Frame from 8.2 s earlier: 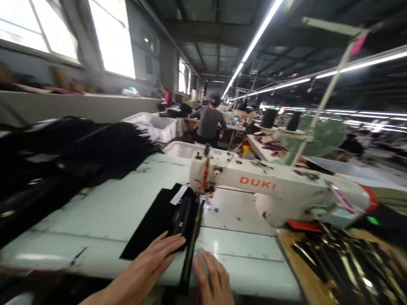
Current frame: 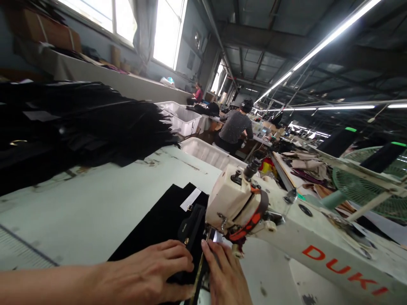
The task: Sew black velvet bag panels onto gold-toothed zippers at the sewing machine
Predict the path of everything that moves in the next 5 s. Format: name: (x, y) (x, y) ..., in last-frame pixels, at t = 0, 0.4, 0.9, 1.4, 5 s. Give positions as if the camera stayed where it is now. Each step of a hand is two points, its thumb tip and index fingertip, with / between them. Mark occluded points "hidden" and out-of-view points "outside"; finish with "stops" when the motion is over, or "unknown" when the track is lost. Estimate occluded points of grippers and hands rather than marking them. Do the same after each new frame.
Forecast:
black velvet panel with leather trim and white label: (162, 236) (167, 223) (175, 215) (180, 209) (237, 300)
gold-toothed black zipper: (200, 271) (201, 260) (205, 247) (206, 239) (192, 282)
left hand: outside/(206, 303) outside/(212, 275) (188, 285)/(203, 264) (185, 281)/(208, 256) (133, 240)/(119, 248)
right hand: (215, 274)/(201, 242) (216, 274)/(201, 247) (220, 276)/(199, 264) (218, 272)/(204, 252) (199, 304)/(193, 277)

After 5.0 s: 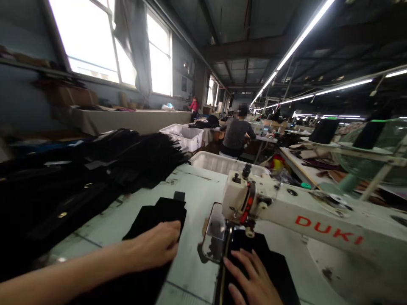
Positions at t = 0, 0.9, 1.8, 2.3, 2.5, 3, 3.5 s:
black velvet panel with leather trim and white label: (262, 275) (264, 277) (263, 267) stops
plain black velvet panel: (151, 246) (192, 261) (195, 250) (195, 247) stops
gold-toothed black zipper: (224, 267) (226, 270) (227, 260) stops
left hand: (175, 239)/(168, 244) (219, 277)/(233, 252) (219, 277)/(231, 249) unknown
right hand: (233, 284)/(224, 262) (238, 270)/(227, 254) (237, 272)/(228, 255) (233, 277)/(228, 256) (234, 277)/(227, 256) (237, 275)/(228, 254) (241, 271)/(229, 248)

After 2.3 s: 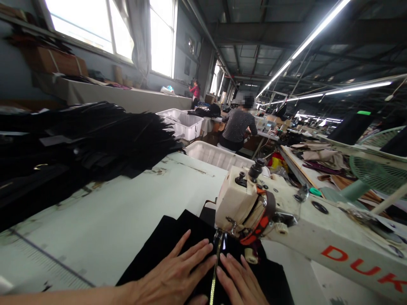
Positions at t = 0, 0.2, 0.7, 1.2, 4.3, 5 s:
black velvet panel with leather trim and white label: (256, 288) (256, 288) (256, 289) (256, 289) outside outside
plain black velvet panel: (174, 262) (174, 260) (174, 262) (174, 261) (174, 301) outside
gold-toothed black zipper: (214, 276) (215, 276) (215, 277) (215, 277) outside outside
right hand: (220, 297)/(215, 270) (220, 297)/(215, 270) (224, 294)/(216, 267) (230, 288)/(218, 261) outside/(216, 303) outside

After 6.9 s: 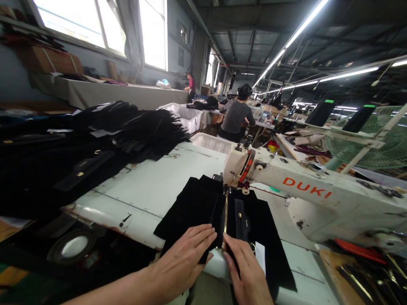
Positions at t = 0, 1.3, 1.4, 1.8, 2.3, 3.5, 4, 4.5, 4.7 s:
black velvet panel with leather trim and white label: (258, 236) (256, 234) (256, 234) (255, 233) (255, 233) (252, 227) (251, 214) (250, 204) (252, 201)
plain black velvet panel: (193, 216) (192, 217) (192, 217) (191, 216) (191, 217) (194, 215) (197, 201) (200, 191) (201, 187)
gold-toothed black zipper: (226, 217) (226, 216) (225, 216) (225, 216) (225, 216) (225, 213) (225, 201) (226, 194) (227, 190)
left hand: (210, 252)/(221, 236) (191, 263)/(222, 245) (192, 263)/(222, 245) (204, 256)/(223, 246) (200, 257)/(221, 245) (206, 262)/(224, 246) (208, 240)/(224, 226) (215, 220)/(226, 212) (217, 214)/(226, 206)
right hand: (229, 257)/(223, 238) (224, 247)/(221, 244) (223, 247)/(221, 244) (229, 256)/(227, 236) (225, 250)/(220, 242) (227, 252)/(218, 243) unknown

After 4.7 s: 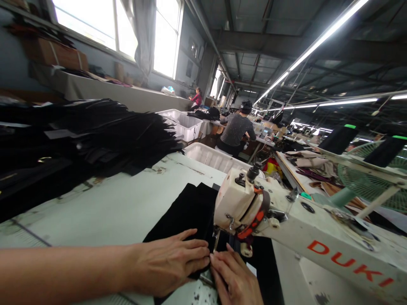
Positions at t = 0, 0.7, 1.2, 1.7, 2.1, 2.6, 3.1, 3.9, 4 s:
black velvet panel with leather trim and white label: (253, 257) (251, 251) (252, 250) (253, 249) (254, 244) (254, 244) (255, 241) (255, 246) (257, 247)
plain black velvet panel: (182, 227) (189, 219) (187, 220) (188, 218) (189, 215) (190, 214) stops
left hand: (199, 283)/(215, 265) (203, 264)/(217, 252) (203, 266)/(215, 250) (202, 259)/(215, 254) (203, 251)/(215, 247) (201, 248)/(215, 245) (200, 247)/(217, 242) (204, 234)/(215, 225) (201, 231)/(213, 218)
right hand: (219, 268)/(208, 258) (223, 246)/(221, 237) (224, 247)/(225, 234) (222, 257)/(214, 244) (223, 256)/(215, 240) (221, 255)/(215, 239) (223, 252)/(217, 237) (235, 246)/(234, 240) (234, 246)/(232, 240)

